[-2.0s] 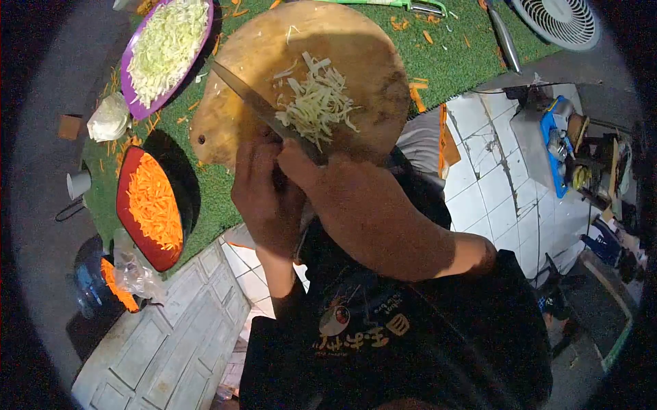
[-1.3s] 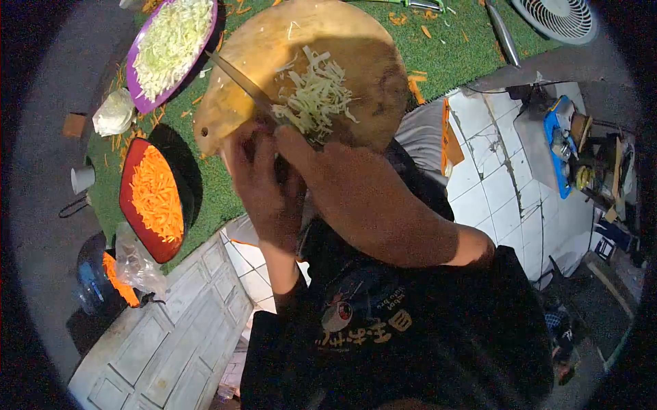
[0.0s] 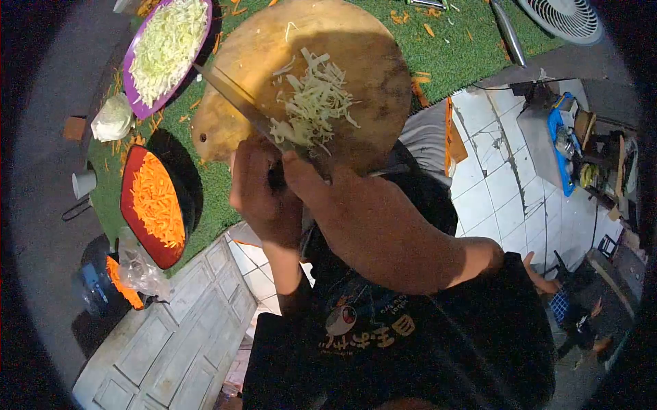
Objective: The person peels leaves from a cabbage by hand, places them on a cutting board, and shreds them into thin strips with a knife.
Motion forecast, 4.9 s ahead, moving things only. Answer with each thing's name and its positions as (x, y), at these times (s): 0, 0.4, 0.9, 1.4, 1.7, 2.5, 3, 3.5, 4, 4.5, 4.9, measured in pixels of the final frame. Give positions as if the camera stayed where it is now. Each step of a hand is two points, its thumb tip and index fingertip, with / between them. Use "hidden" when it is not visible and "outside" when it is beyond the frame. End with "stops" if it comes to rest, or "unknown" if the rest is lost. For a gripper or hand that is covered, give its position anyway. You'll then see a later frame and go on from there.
large kitchen knife: (262, 125) (263, 116) (269, 132) (274, 119) (263, 125) (259, 141) (259, 148) (252, 152) (251, 138) (253, 149) (253, 140)
small bundle of cabbage leaves: (279, 133) (279, 135) (278, 137) (277, 140) (274, 142) (268, 148) (266, 152) (264, 157) (262, 161) (258, 156) (264, 160)
left hand: (289, 156)/(276, 155) (289, 157)/(276, 154) (289, 157)/(276, 150) (286, 164)/(275, 155) (288, 165)/(274, 158) (285, 167)/(275, 168) (282, 165)/(271, 168) (277, 167)/(266, 168) (269, 166)/(257, 162) (276, 175)/(268, 169) (271, 176)/(264, 170)
right hand: (320, 205)/(297, 160) (311, 192)/(287, 154) (322, 210)/(301, 177) (319, 176)/(304, 143) (326, 183)/(307, 152) (301, 177)/(292, 154) (309, 190)/(298, 172) (290, 177)/(281, 158) (300, 175)/(284, 147) (299, 184)/(285, 157) (295, 173)/(283, 145)

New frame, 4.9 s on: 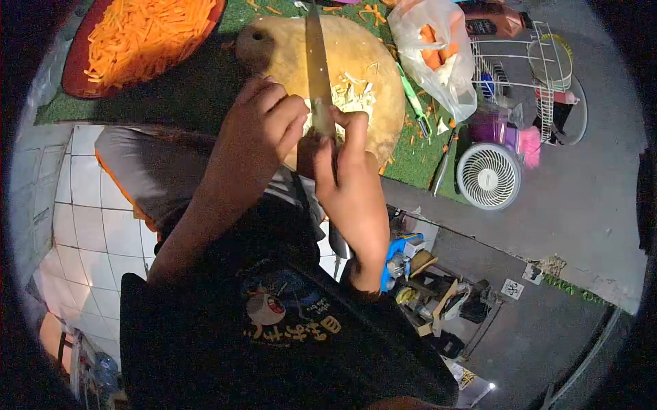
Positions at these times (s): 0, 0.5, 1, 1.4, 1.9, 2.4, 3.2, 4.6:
large kitchen knife: (321, 94) (315, 100) (316, 92) (310, 101) (335, 95) (319, 84) (313, 90) (379, 120)
pile of shredded cabbage: (353, 99) (353, 99) (353, 99) (353, 99) (353, 99) (353, 99) (353, 99) (344, 114)
left hand: (294, 127)/(296, 117) (293, 128)/(293, 119) (294, 125)/(295, 114) (296, 129)/(298, 116) (289, 127)/(294, 117) (288, 124)/(293, 113) (286, 121)/(293, 109) (344, 117)/(331, 102)
right hand: (322, 144)/(335, 121) (314, 159)/(327, 131) (316, 136)/(328, 111) (310, 162)/(324, 136) (326, 176)/(340, 144) (309, 165)/(315, 130) (314, 160)/(322, 130) (391, 163)/(385, 145)

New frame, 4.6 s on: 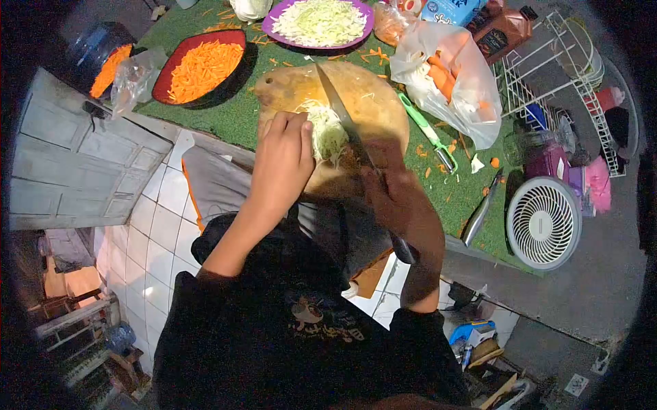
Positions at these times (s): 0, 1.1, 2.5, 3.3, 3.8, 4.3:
large kitchen knife: (352, 133) (387, 142) (407, 161) (402, 123) (406, 118) (357, 168)
pile of shredded cabbage: (326, 133) (332, 133) (329, 16) hidden hidden hidden
left hand: (308, 127)/(303, 119) (300, 125)/(295, 97) outside (332, 178)/(322, 101) (316, 94)/(311, 64) (325, 99)/(325, 80)
right hand: (366, 176)/(369, 162) (393, 175)/(397, 164) (401, 210)/(416, 197) (416, 150)/(418, 143) (424, 138)/(424, 133) (378, 199)/(380, 182)

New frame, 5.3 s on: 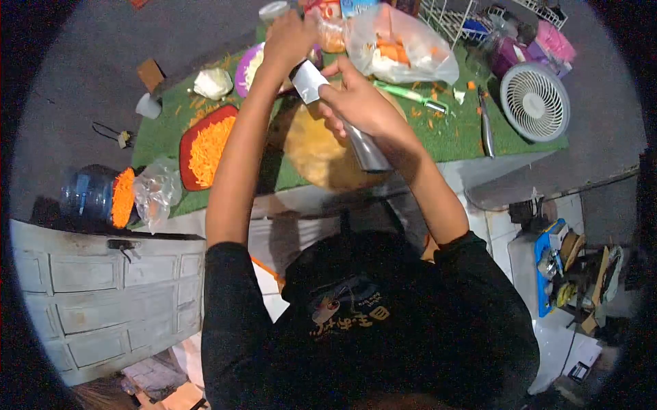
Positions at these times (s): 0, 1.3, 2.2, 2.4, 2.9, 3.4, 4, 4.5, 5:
large kitchen knife: (313, 87) (399, 124) (379, 129) (345, 117) (316, 109) (309, 108) (401, 90) (323, 135) (297, 149)
cabbage wedge: (212, 83) (212, 83) (212, 83) (212, 83) (215, 84) (197, 73) (293, 132) (326, 138) (322, 136)
left hand: (319, 26)/(305, 20) (269, 44)/(280, 35) (195, 119)/(198, 107) (147, 128)/(147, 123) (215, 77)/(193, 69) (198, 75)/(187, 68) (297, 143)/(277, 108) (325, 143)/(301, 113) (314, 133)/(294, 115)
right hand: (318, 90)/(322, 81) (411, 150)/(415, 143) (427, 167)/(418, 146) (396, 147)/(376, 123) (361, 136)/(341, 110) (356, 132)/(338, 112) (405, 144)/(416, 121) (369, 193)/(361, 170) (345, 196)/(322, 168)

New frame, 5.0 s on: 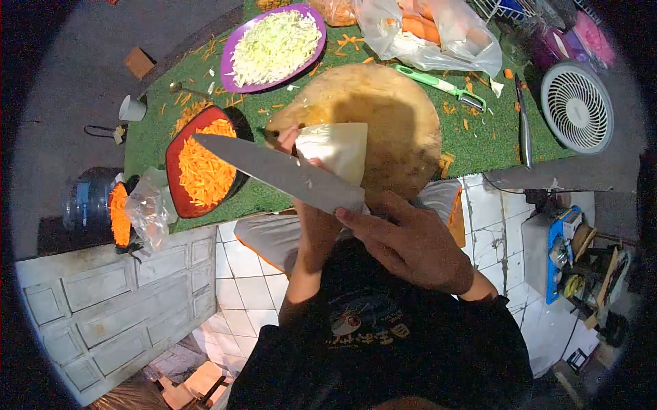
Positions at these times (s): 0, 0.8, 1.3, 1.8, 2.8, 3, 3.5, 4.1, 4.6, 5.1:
large kitchen knife: (303, 181) (309, 155) (304, 140) (313, 145) (352, 138) (356, 136) (359, 111) (342, 129) (335, 108) (334, 94)
cabbage wedge: (335, 152) (339, 141) (346, 139) (345, 137) (346, 128) (346, 129) (341, 146) (345, 136) stops
left hand: (324, 158)/(295, 128) (328, 166)/(296, 126) (342, 163)/(301, 129) (330, 148)/(310, 128) (333, 137)/(316, 121) (336, 138)/(317, 120) (326, 130)/(307, 117) (326, 129)/(311, 118) (336, 132)/(315, 113) (346, 137)/(320, 113)
right hand: (368, 241)/(339, 211) (367, 237)/(345, 203) (360, 218)/(341, 180) (361, 211)/(338, 177) (391, 204)/(361, 164) (392, 203)/(369, 158) (401, 186)/(387, 146) (403, 199)/(379, 157) (399, 177)/(378, 148) (376, 147)/(367, 129)

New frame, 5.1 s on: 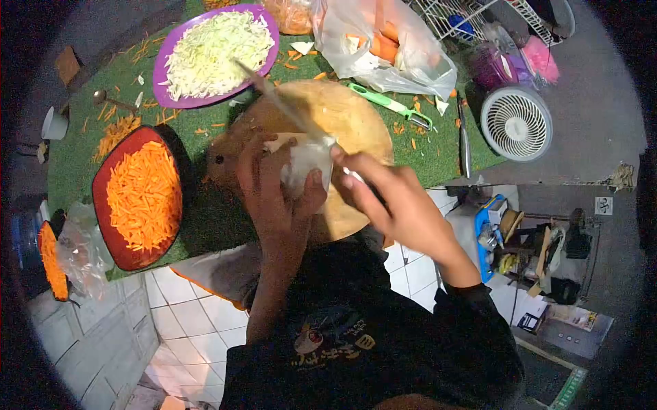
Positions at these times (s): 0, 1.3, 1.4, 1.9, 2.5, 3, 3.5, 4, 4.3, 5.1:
large kitchen knife: (303, 121) (346, 162) (350, 153) (313, 122) (364, 113) (443, 86) (532, 171) (509, 164) (507, 177) (527, 187)
thin cabbage sliver: hidden hidden hidden hidden (354, 130) (386, 128) (415, 127) (440, 127) stops
left hand: (315, 171)/(284, 142) (320, 168)/(284, 137) (320, 171)/(287, 139) (320, 171)/(292, 138) (291, 168)/(260, 141) (425, 116)/(448, 104) (459, 118)/(463, 111) (380, 8)/(354, 3) (312, 52)/(308, 46) (467, 120)/(469, 100)
right hand: (350, 183)/(338, 162) (366, 229)/(364, 183) (370, 216)/(372, 180) (358, 196)/(353, 162) (400, 175)/(419, 148) (440, 138)/(466, 129) (517, 182)/(521, 192) (498, 186)/(506, 193) (499, 193)/(507, 198) (508, 214)/(517, 211)

